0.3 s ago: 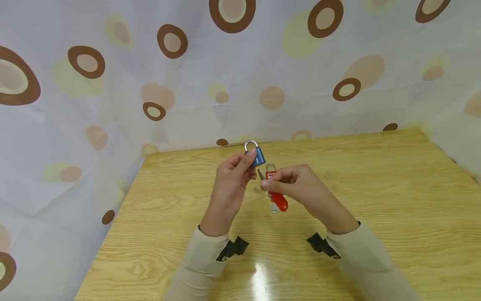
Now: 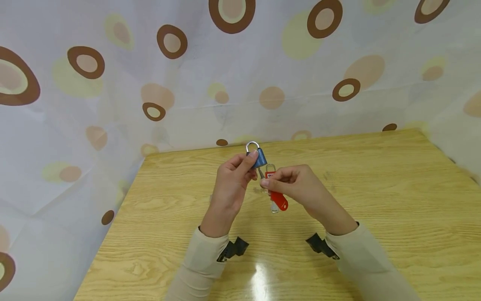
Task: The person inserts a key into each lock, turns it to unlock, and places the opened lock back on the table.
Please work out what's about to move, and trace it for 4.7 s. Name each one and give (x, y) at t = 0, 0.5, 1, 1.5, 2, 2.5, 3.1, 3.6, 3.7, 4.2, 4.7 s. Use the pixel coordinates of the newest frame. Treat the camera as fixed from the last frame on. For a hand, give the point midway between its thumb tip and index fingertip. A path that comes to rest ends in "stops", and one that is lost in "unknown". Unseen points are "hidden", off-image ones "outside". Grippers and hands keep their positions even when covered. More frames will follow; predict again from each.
larger blue padlock: (258, 158) (262, 160) (263, 161) (265, 161) (262, 160) (258, 158) (259, 159) (259, 160) (259, 160) (261, 158) (270, 163)
key with red tag: (271, 191) (273, 189) (274, 188) (275, 187) (270, 182) (271, 175) (267, 174) (268, 177) (268, 179) (268, 179) (277, 185)
left hand: (260, 156) (265, 159) (268, 160) (270, 160) (266, 159) (262, 159) (261, 160) (263, 160) (262, 160) (263, 159) (275, 162)
right hand: (270, 185) (271, 182) (271, 181) (271, 178) (272, 172) (270, 173) (270, 171) (271, 172) (271, 173) (272, 175) (278, 164)

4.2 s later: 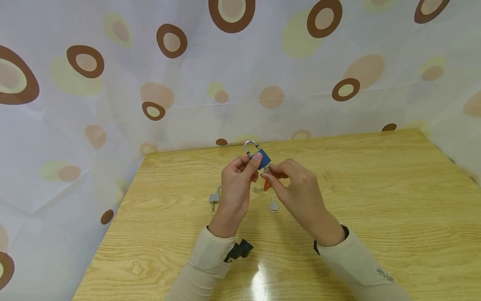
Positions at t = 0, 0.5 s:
larger blue padlock: (260, 158) (269, 162)
key with red tag: (268, 179) (276, 185)
left hand: (263, 159) (275, 162)
right hand: (271, 175) (278, 164)

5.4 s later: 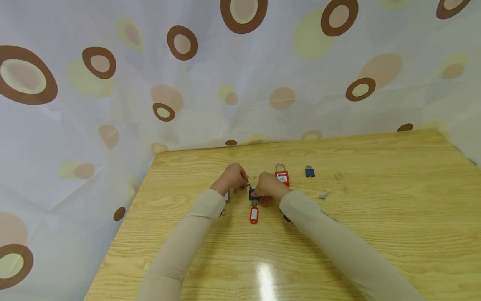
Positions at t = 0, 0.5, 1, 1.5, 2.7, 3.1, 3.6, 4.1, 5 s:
long silver key: (284, 208) (284, 208) (284, 208) (284, 208) (284, 208) (283, 205) (282, 203) (279, 203) (298, 171)
left hand: (253, 182) (252, 183) (252, 177) (258, 175) (262, 170) (263, 170) (263, 171) (262, 171) (270, 173)
right hand: (259, 194) (262, 192) (271, 185) (283, 184) (288, 205) (288, 205) (288, 205) (287, 207) (299, 178)

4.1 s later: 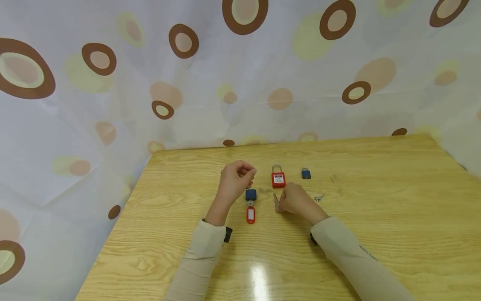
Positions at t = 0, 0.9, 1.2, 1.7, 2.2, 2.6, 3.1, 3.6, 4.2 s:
red padlock with white label: (278, 179) (278, 179) (278, 179) (278, 179) (281, 180) (283, 179) (283, 179) (280, 171) (279, 167)
long silver key: (277, 203) (297, 171) (299, 171) (301, 171) (302, 170) (303, 171) (304, 170) (299, 169) (297, 168)
left hand: (261, 171) (269, 173) (276, 172) (282, 177) (285, 179) (289, 173) (286, 172) (282, 166) (278, 162)
right hand: (284, 206) (298, 178) (300, 178) (303, 179) (303, 178) (304, 178) (305, 178) (302, 175) (301, 174)

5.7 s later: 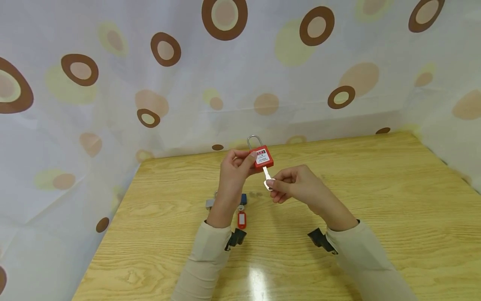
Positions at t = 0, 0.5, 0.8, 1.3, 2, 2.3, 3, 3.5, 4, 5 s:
red padlock with white label: (262, 157) (263, 158) (263, 159) (264, 159) (266, 161) (269, 163) (260, 158) (261, 158) (266, 161) (272, 179)
long silver key: (268, 179) (269, 179) (269, 179) (270, 179) (270, 179) (272, 179) (268, 170) (269, 171) (272, 177) (281, 195)
right hand: (272, 186) (273, 186) (273, 185) (273, 184) (275, 184) (276, 181) (272, 174) (273, 175) (277, 164) (278, 177)

